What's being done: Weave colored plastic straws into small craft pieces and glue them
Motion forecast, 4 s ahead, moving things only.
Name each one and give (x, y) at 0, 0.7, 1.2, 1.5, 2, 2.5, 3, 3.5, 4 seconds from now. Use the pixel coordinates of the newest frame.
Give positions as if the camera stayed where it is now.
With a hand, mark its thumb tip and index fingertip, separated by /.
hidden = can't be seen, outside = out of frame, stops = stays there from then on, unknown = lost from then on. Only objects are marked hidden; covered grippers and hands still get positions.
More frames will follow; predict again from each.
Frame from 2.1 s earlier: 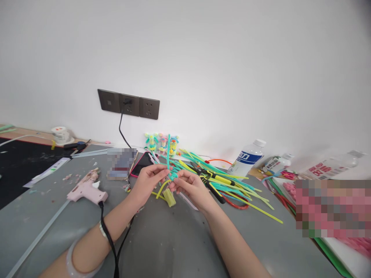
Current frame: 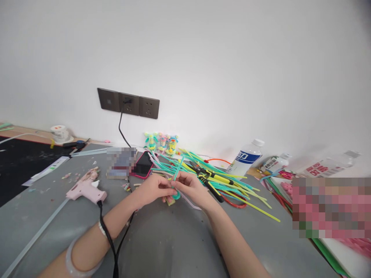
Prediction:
teal pipe cleaner coil: (176, 194) (172, 179) (172, 183) (173, 185) (174, 183) (179, 174) (183, 170) (183, 173) (176, 176)
yellow pipe cleaner roll: (170, 201) (170, 201) (170, 201) (170, 201) (170, 201) (174, 203) (171, 208) (174, 182) (168, 178)
left hand: (178, 192)/(175, 197) (172, 175)/(171, 180) (173, 179)/(170, 185) (175, 182)/(171, 189) (173, 179)/(171, 187) (175, 206)/(179, 201) (173, 223)/(177, 201) (175, 184)/(177, 180) (174, 182)/(169, 177)
right hand: (171, 183)/(174, 187) (177, 180)/(175, 179) (178, 182)/(176, 184) (174, 186)/(176, 187) (175, 181)/(177, 185) (181, 172)/(184, 179) (186, 169)/(189, 176) (187, 171)/(192, 178) (179, 175)/(182, 182)

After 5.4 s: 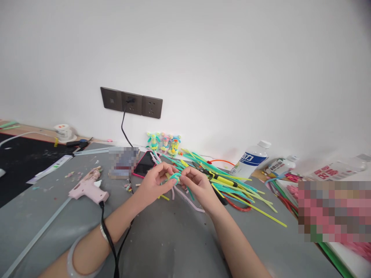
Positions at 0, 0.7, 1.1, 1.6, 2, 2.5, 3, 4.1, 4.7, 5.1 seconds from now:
teal pipe cleaner coil: (176, 178) (174, 177) (174, 178) (175, 179) (176, 181) (180, 176) (181, 175) (180, 175) (179, 175) (174, 168)
yellow pipe cleaner roll: (170, 179) hidden hidden (177, 186) (175, 190) (179, 187) (182, 186) (180, 184) (176, 181) (173, 177)
left hand: (177, 179)/(169, 177) (175, 174)/(175, 173) (175, 175)/(174, 176) (178, 175)/(172, 180) (180, 177)/(175, 180) (177, 178)/(173, 183) (176, 179)/(176, 180) (181, 183)/(179, 179) (179, 180)/(176, 175) (175, 176)/(172, 171)
right hand: (180, 175)/(183, 180) (175, 181)/(177, 185) (172, 183)/(176, 188) (172, 183)/(178, 178) (171, 183)/(174, 181) (176, 179)/(177, 177) (179, 177)/(180, 174) (178, 177)/(182, 175) (176, 178)/(179, 174) (180, 174)/(178, 173)

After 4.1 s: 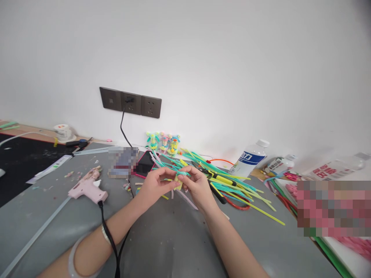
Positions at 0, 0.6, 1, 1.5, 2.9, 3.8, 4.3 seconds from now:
teal pipe cleaner coil: (179, 175) (178, 175) (173, 167) (170, 165) (178, 174) (178, 177) (183, 173)
yellow pipe cleaner roll: (179, 183) (175, 180) (172, 176) (169, 173) (173, 179) (170, 178) (177, 199)
left hand: (180, 183)/(178, 178) (178, 179)/(175, 175) (174, 175)/(171, 171) (171, 172)/(167, 172) (177, 180)/(174, 179) (172, 181)/(174, 170) (179, 193)/(180, 187)
right hand: (177, 176)/(181, 174) (175, 177)/(178, 174) (180, 173)/(177, 172) (180, 176)/(180, 177) (175, 178)/(187, 176) (180, 173)/(179, 173) (185, 172)/(187, 174)

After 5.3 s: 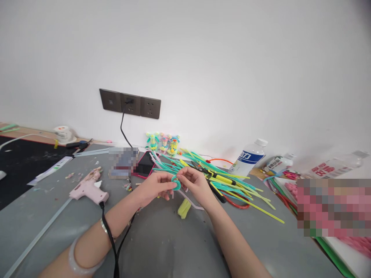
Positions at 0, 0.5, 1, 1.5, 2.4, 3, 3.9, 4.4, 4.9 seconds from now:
teal pipe cleaner coil: (176, 184) (176, 181) (176, 184) (175, 182) (176, 177) (176, 177) (199, 162) (193, 166) (178, 178)
yellow pipe cleaner roll: (184, 208) (184, 208) (184, 208) (184, 208) (184, 208) (184, 208) (185, 206) (181, 196) (171, 177)
left hand: (180, 185)/(178, 186) (179, 181)/(175, 188) (180, 185)/(177, 191) (180, 186)/(176, 192) (175, 177)/(170, 174) (176, 179)/(173, 177) (183, 213)/(187, 201) (173, 198)/(183, 195) (172, 180)/(172, 176)
right hand: (176, 175)/(179, 178) (182, 170)/(183, 174) (177, 176)/(179, 181) (180, 172)/(181, 178) (177, 175)/(178, 180) (176, 179)/(181, 183) (201, 161)/(203, 166) (196, 165)/(199, 173) (180, 175)/(185, 183)

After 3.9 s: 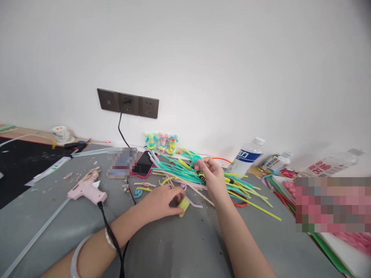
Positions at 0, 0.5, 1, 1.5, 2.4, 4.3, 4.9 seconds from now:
teal pipe cleaner coil: (197, 161) (191, 165) (176, 177) (174, 177) (175, 196) hidden (169, 195)
yellow pipe cleaner roll: (183, 205) (179, 195) (169, 176) (168, 176) (163, 170) hidden (159, 163)
pink hot glue gun: (87, 188) (87, 188) (87, 188) (87, 188) (87, 188) (163, 148) (196, 168)
left hand: (182, 212)/(185, 200) (171, 197)/(181, 194) (170, 179)/(170, 176) (170, 179)/(171, 177) (165, 174)/(168, 171) unknown
right hand: (199, 160)/(201, 165) (194, 164)/(197, 172) (178, 174)/(183, 182) (176, 176)/(180, 183) (175, 192)/(177, 195) (166, 153)/(153, 159) (197, 170)/(184, 172)

